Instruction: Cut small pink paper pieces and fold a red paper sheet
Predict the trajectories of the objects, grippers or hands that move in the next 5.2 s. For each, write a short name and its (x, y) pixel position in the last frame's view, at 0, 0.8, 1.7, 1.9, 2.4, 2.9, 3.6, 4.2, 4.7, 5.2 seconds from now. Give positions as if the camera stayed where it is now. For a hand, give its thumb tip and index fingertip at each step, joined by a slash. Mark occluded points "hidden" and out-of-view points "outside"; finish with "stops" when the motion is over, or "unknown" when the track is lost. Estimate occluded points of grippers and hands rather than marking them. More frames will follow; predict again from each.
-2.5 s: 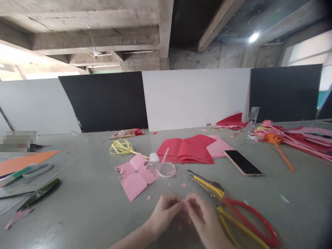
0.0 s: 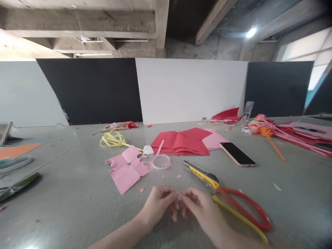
small pink paper piece: (180, 197) (180, 196) (179, 198) (181, 198) (180, 198) (180, 197) (180, 194) (183, 204) (185, 211) (185, 211)
left hand: (182, 192)/(179, 205) (178, 187)/(178, 203) (179, 188)/(179, 203) (182, 193)/(179, 204) (183, 194)/(179, 203) (181, 191)/(179, 200) (182, 191)/(181, 203) (186, 210)/(186, 210) (184, 242)/(191, 216) (185, 243)/(189, 215)
right hand: (180, 194)/(182, 203) (179, 192)/(184, 208) (180, 195)/(184, 208) (181, 197)/(184, 208) (182, 198)/(184, 209) (182, 196)/(185, 209) (181, 197)/(185, 210) (204, 170)/(201, 169) (201, 170)/(200, 167) (205, 182)/(202, 182)

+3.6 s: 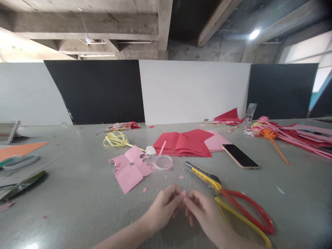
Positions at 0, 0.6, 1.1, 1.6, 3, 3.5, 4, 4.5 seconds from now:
small pink paper piece: (183, 194) (186, 204) (188, 212) (188, 211) (189, 210) (190, 211) stops
yellow utility knife: (206, 177) (206, 177) (205, 175) (207, 182) (203, 206) (210, 191) (209, 179) (207, 180)
left hand: (185, 192)/(183, 203) (188, 210)/(189, 210) (186, 241)/(193, 217) (188, 243)/(191, 216) (180, 243)/(191, 216) outside/(198, 218) outside/(196, 218) outside/(196, 218)
right hand: (184, 197)/(188, 210) (207, 172)/(203, 170) (203, 171)/(202, 168) (207, 183)/(205, 183) (202, 210)/(195, 204) (208, 193)/(202, 198) (215, 186)/(205, 175) (216, 183)/(205, 173)

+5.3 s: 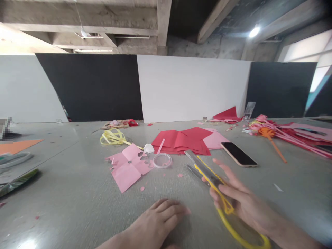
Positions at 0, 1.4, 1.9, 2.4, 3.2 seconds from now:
small pink paper piece: (188, 212) (194, 234) stops
yellow utility knife: (211, 179) (241, 235) (239, 240) (236, 245) (236, 245)
left hand: outside/(195, 217) outside/(198, 238) outside/(200, 239) outside/(199, 241) outside/(196, 240)
right hand: (220, 184)/(212, 164) (207, 231)/(208, 228) unknown

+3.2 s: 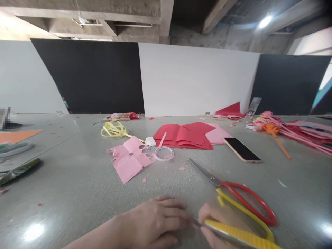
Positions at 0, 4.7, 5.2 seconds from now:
left hand: (179, 246)/(197, 231) (190, 240)/(197, 232) unknown

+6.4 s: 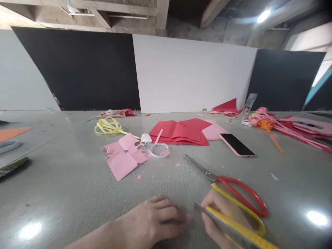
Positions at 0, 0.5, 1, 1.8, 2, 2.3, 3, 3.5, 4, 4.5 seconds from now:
small pink paper piece: (189, 218) (187, 210) stops
yellow utility knife: (234, 228) (233, 227) (230, 228) (219, 235) (218, 235) (219, 235) (218, 233) (218, 235) (218, 234) (223, 233)
left hand: outside/(196, 231) (187, 241)/(193, 222) (189, 245)/(191, 219) (185, 239)/(189, 219) (184, 236)/(189, 219) (184, 236)/(189, 220) (183, 234)/(189, 220) (184, 236)/(189, 221) (183, 232)/(189, 220) (183, 233)/(192, 222)
right hand: (207, 211)/(208, 212) (205, 210)/(207, 211) (204, 215)/(203, 212) (202, 223)/(200, 223) (202, 225)/(200, 223) (202, 225)/(200, 223) (202, 222)/(201, 222) (201, 225)/(200, 224) (201, 228)/(201, 224) (202, 223)/(201, 224)

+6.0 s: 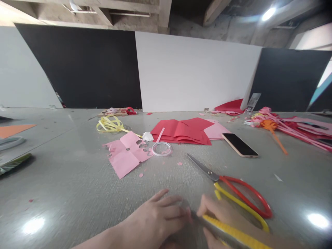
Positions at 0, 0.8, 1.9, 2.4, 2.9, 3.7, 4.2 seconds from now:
yellow utility knife: (233, 234) (221, 199) (212, 150) (215, 151) (217, 154) stops
left hand: outside/(199, 225) (179, 246)/(196, 220) (180, 245)/(194, 221) (177, 245)/(193, 220) outside/(194, 220) (183, 240)/(179, 234) (179, 230)/(188, 211)
right hand: (211, 228)/(205, 221) (206, 172)/(198, 172) (214, 149)/(207, 146) (215, 152)/(208, 146) (197, 206)/(193, 210) (199, 216)/(194, 212) (194, 205)/(192, 202)

